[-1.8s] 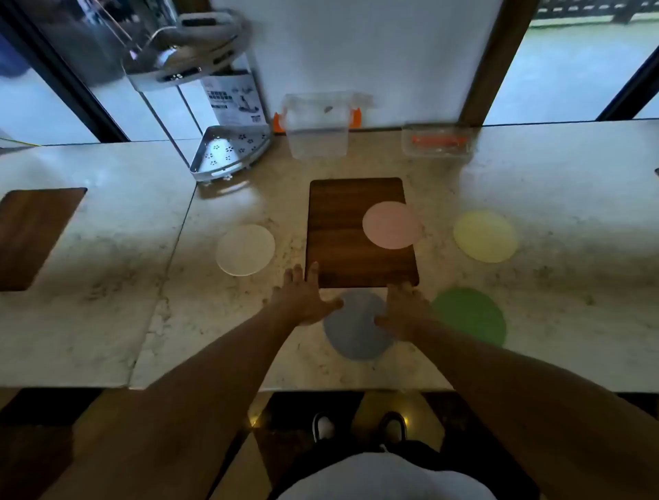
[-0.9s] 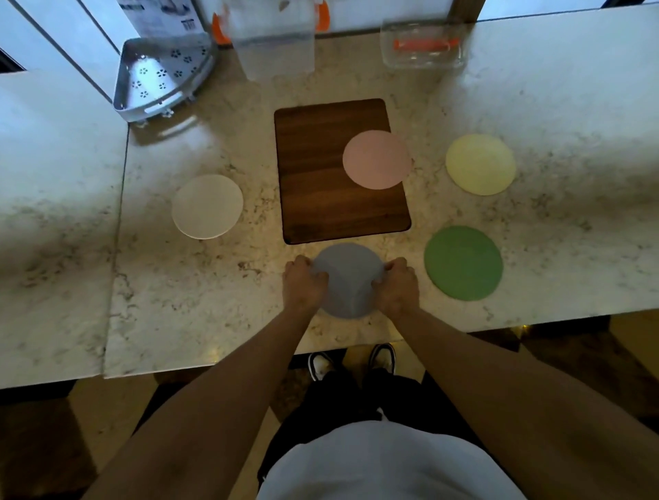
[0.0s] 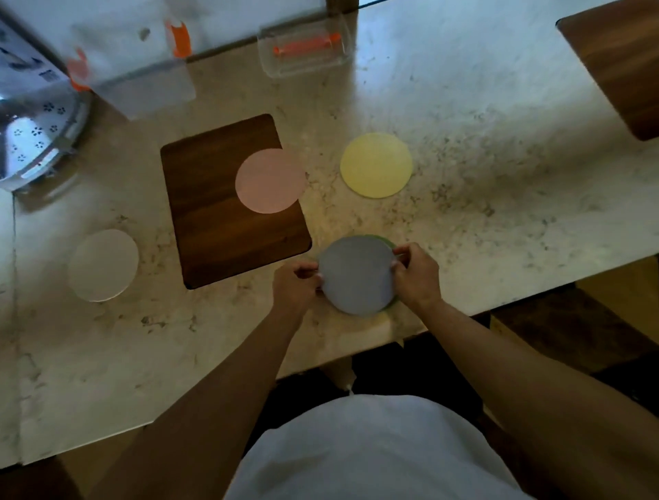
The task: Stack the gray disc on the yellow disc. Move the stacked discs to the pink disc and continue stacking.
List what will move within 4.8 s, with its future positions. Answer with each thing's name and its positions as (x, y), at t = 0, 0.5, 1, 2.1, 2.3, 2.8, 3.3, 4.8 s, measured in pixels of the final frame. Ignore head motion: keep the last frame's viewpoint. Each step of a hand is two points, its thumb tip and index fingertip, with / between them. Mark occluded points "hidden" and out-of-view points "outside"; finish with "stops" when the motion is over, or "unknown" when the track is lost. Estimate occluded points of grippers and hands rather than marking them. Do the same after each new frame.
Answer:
gray disc: (357, 274) (364, 271) (366, 272) (376, 238) (379, 201) (377, 158) (375, 156) (284, 170)
left hand: (320, 279)/(318, 272) (330, 274)/(330, 272) (330, 272)/(328, 277) (342, 230)/(344, 229) (346, 195)/(349, 192) (343, 161)/(344, 160) (343, 155)/(340, 152) (254, 175)/(253, 179)
right hand: (396, 262)/(395, 255) (400, 260)/(401, 253) (400, 260)/(404, 256) (411, 223)/(410, 221) (411, 184)/(411, 185) (409, 149)/(405, 148) (409, 145)/(405, 147) (315, 148)/(311, 153)

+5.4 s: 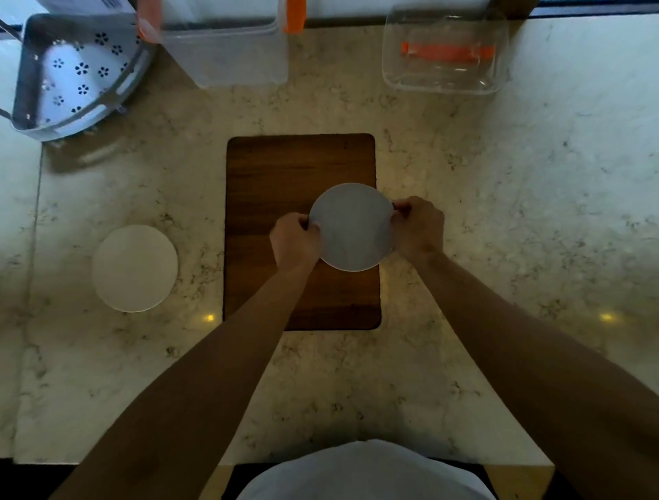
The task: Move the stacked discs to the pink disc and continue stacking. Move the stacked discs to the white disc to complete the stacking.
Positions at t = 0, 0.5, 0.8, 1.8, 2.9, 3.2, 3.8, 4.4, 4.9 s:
gray disc: (351, 227) (351, 226) (353, 227) (162, 281) (122, 271) stops
left hand: (312, 222)/(309, 219) (313, 227)/(306, 217) (315, 221)/(307, 212) (115, 291)/(123, 278) (82, 275)/(83, 271) (79, 279)/(72, 281) (85, 278)/(89, 275) (82, 283)/(80, 285) (85, 280)/(81, 286)
right hand: (400, 210)/(394, 206) (393, 217)/(388, 225) (392, 217)/(390, 228) (204, 261)/(186, 267) (164, 253)/(162, 264) (164, 255)/(161, 259) (164, 251)/(161, 245) (166, 254)/(176, 263) (160, 254)/(165, 269)

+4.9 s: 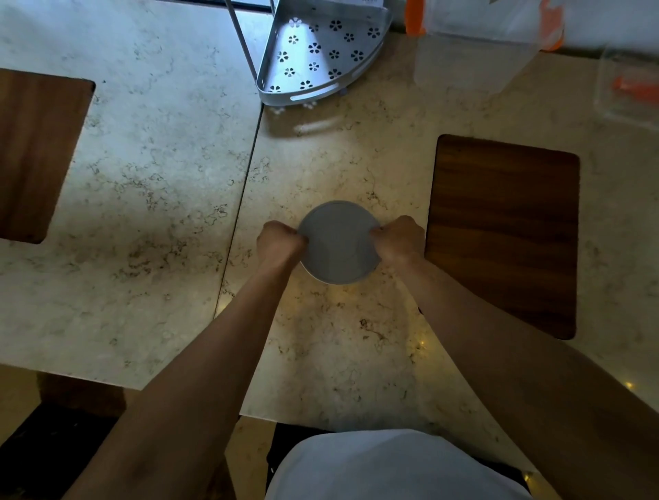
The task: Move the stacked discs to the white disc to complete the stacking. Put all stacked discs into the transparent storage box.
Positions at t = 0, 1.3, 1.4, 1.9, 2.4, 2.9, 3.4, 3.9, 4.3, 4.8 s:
gray disc: (340, 241) (546, 60) (560, 20) outside outside outside outside outside outside outside
left hand: (302, 240)/(300, 244) (458, 68)/(462, 56) (463, 42)/(476, 18) outside outside outside outside outside outside outside
right hand: (372, 229)/(379, 243) (563, 64)/(555, 80) (576, 27)/(569, 33) outside outside outside outside outside outside outside

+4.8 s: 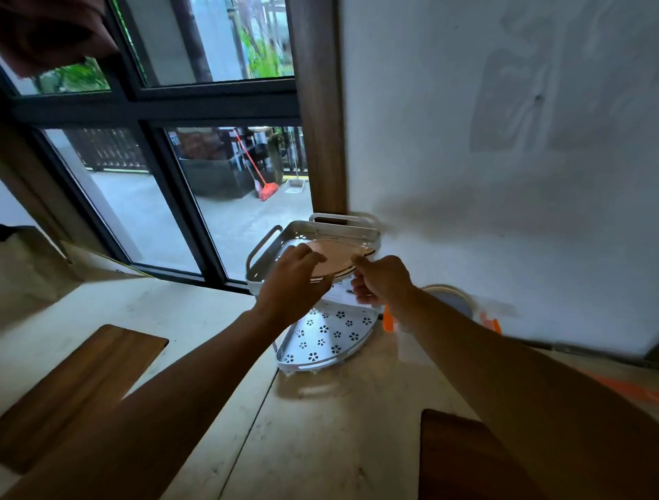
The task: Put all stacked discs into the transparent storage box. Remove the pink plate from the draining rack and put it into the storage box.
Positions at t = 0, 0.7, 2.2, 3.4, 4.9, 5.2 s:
pink lettered plates with hanging tabs: (335, 258) (331, 239) (452, 299) (451, 300) (437, 317) (436, 317)
left hand: (329, 279)/(324, 262) (330, 259)/(323, 258) (449, 242)/(451, 230) (456, 247)/(446, 243) (416, 299)/(412, 300) (413, 295)/(412, 295)
right hand: (349, 256)/(355, 275) (336, 226)/(336, 240) (503, 256)/(481, 235) (494, 268)/(473, 249) (459, 299)/(458, 295) (459, 299)/(459, 294)

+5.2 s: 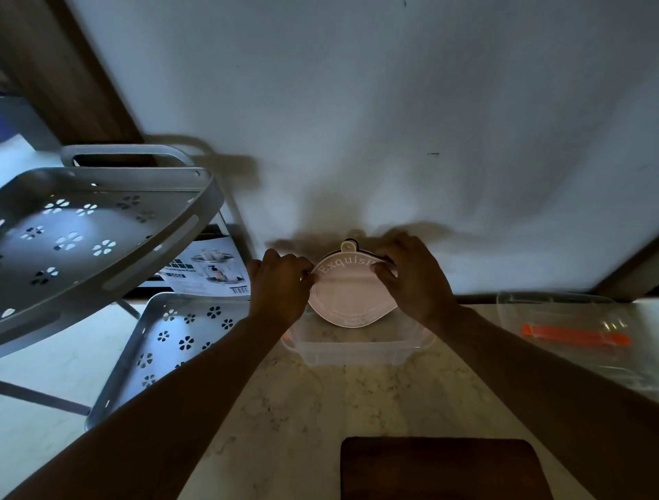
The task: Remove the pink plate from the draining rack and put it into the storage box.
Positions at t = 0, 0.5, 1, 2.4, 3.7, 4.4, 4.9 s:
left hand: (312, 268)/(311, 268) (323, 273)/(315, 267) (323, 270)/(323, 259) (326, 287)/(326, 270) (326, 272)/(323, 263) (319, 275)/(322, 267) (317, 270)/(318, 264)
right hand: (377, 265)/(377, 258) (378, 267)/(378, 255) (381, 279)/(383, 256) (373, 277)/(373, 262) (386, 269)/(384, 256) stops

